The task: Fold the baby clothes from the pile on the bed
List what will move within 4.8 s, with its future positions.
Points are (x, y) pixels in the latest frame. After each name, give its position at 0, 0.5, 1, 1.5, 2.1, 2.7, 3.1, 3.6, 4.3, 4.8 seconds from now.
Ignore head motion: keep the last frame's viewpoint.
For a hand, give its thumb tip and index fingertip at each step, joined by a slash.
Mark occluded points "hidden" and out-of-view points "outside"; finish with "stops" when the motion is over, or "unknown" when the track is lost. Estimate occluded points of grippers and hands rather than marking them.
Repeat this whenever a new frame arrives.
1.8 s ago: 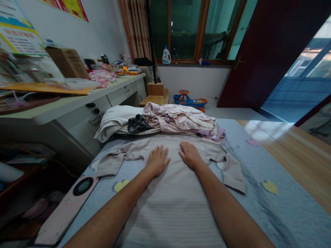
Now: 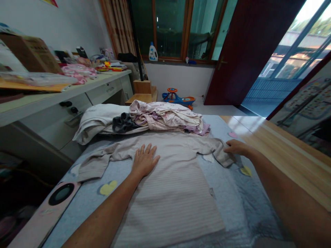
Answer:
left hand: (158, 156)/(155, 147) (158, 156)/(155, 147) (158, 156)/(155, 147) (153, 169)/(155, 159) (185, 163)/(190, 159) (194, 161)/(194, 153) (196, 166)/(194, 159) (193, 169)/(192, 166) (155, 210)/(160, 190) (132, 187)/(133, 174)
right hand: (223, 150)/(227, 151) (234, 131)/(233, 129) (186, 153)/(187, 145) (197, 156)/(199, 154) (197, 161)/(198, 162) (199, 177)/(200, 172) (205, 180)/(206, 174) (209, 201)/(205, 188) (197, 193)/(199, 190) (147, 177)/(146, 164)

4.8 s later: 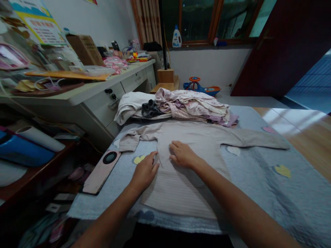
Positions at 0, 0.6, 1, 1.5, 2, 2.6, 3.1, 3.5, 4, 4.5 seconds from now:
left hand: (157, 163)/(158, 153) (156, 162)/(155, 155) (158, 161)/(159, 156) (154, 176)/(157, 172) (150, 161)/(154, 161) (157, 147)/(158, 146) (157, 143)/(155, 134) (157, 141)/(156, 136) (167, 147)/(166, 138) (174, 139)/(176, 135)
right hand: (170, 157)/(169, 146) (163, 150)/(162, 141) (162, 150)/(159, 143) (158, 148)/(157, 139) (158, 151)/(158, 139) (161, 151)/(160, 139) (164, 146)/(162, 139) (163, 147)/(163, 137) (173, 139)/(175, 131) (181, 137)/(180, 133)

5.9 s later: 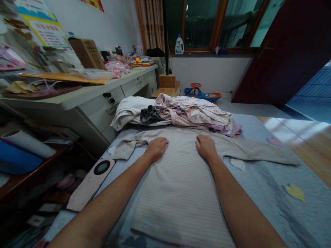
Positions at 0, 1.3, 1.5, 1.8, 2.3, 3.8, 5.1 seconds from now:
left hand: (166, 145)/(169, 143) (172, 160)/(175, 152) (177, 165)/(175, 152) (175, 166)/(175, 153) (180, 168)/(179, 155) (168, 185)/(172, 173) (175, 182)/(178, 170)
right hand: (197, 142)/(196, 138) (192, 149)/(193, 140) (189, 156)/(190, 147) (194, 156)/(194, 147) (194, 159)/(195, 149) (202, 175)/(200, 166) (196, 170)/(194, 160)

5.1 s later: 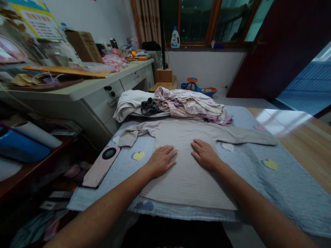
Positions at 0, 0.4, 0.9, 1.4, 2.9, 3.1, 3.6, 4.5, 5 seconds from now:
left hand: (175, 162)/(177, 153) (173, 144)/(174, 138) (172, 149)/(176, 148) (178, 212)/(179, 193) (170, 126)/(172, 126) (171, 125)/(172, 125) (171, 120)/(172, 121) (171, 119)/(172, 120) (180, 132)/(178, 124)
right hand: (193, 153)/(190, 146) (194, 141)/(193, 136) (202, 146)/(199, 142) (206, 185)/(207, 188) (202, 128)/(199, 126) (201, 127)/(200, 126) (203, 122)/(200, 122) (198, 125)/(199, 122) (196, 128)/(196, 126)

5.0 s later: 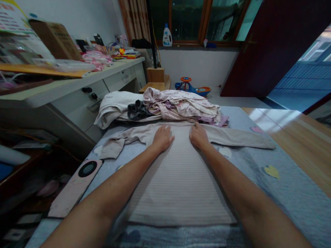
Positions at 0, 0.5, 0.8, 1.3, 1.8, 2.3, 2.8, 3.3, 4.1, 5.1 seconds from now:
left hand: (173, 137)/(171, 128) (163, 145)/(164, 138) (166, 157)/(166, 153) (164, 154)/(164, 155) (165, 159)/(163, 159) (164, 154)/(162, 155) (172, 199)/(173, 195) (172, 215)/(176, 218) (170, 194)/(175, 196) (186, 218)/(190, 219)
right hand: (190, 132)/(191, 129) (194, 139)/(194, 135) (197, 146)/(196, 144) (197, 146)/(197, 145) (197, 150)/(198, 152) (197, 147)/(198, 149) (202, 168)/(202, 167) (204, 165)/(205, 168) (203, 184)/(202, 185) (206, 180)/(207, 183)

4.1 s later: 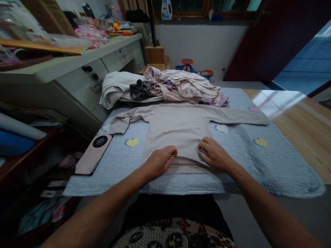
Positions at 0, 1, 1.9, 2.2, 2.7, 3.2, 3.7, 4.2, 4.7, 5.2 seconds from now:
left hand: (173, 159)/(176, 160) (185, 174)/(188, 175) (207, 177)/(203, 177) (206, 181)/(202, 181) (206, 183)/(203, 183) (206, 183)/(203, 184) (203, 181)/(204, 180) (173, 173)/(177, 173) (161, 172)/(164, 173) (154, 169)/(159, 173)
right hand: (200, 152)/(199, 153) (203, 150)/(204, 152) (213, 156)/(214, 158) (214, 155)/(215, 157) (217, 167)/(217, 158) (219, 167)/(216, 156) (220, 168)/(219, 154) (213, 167)/(211, 167) (184, 164)/(183, 163) (177, 152)/(177, 154)

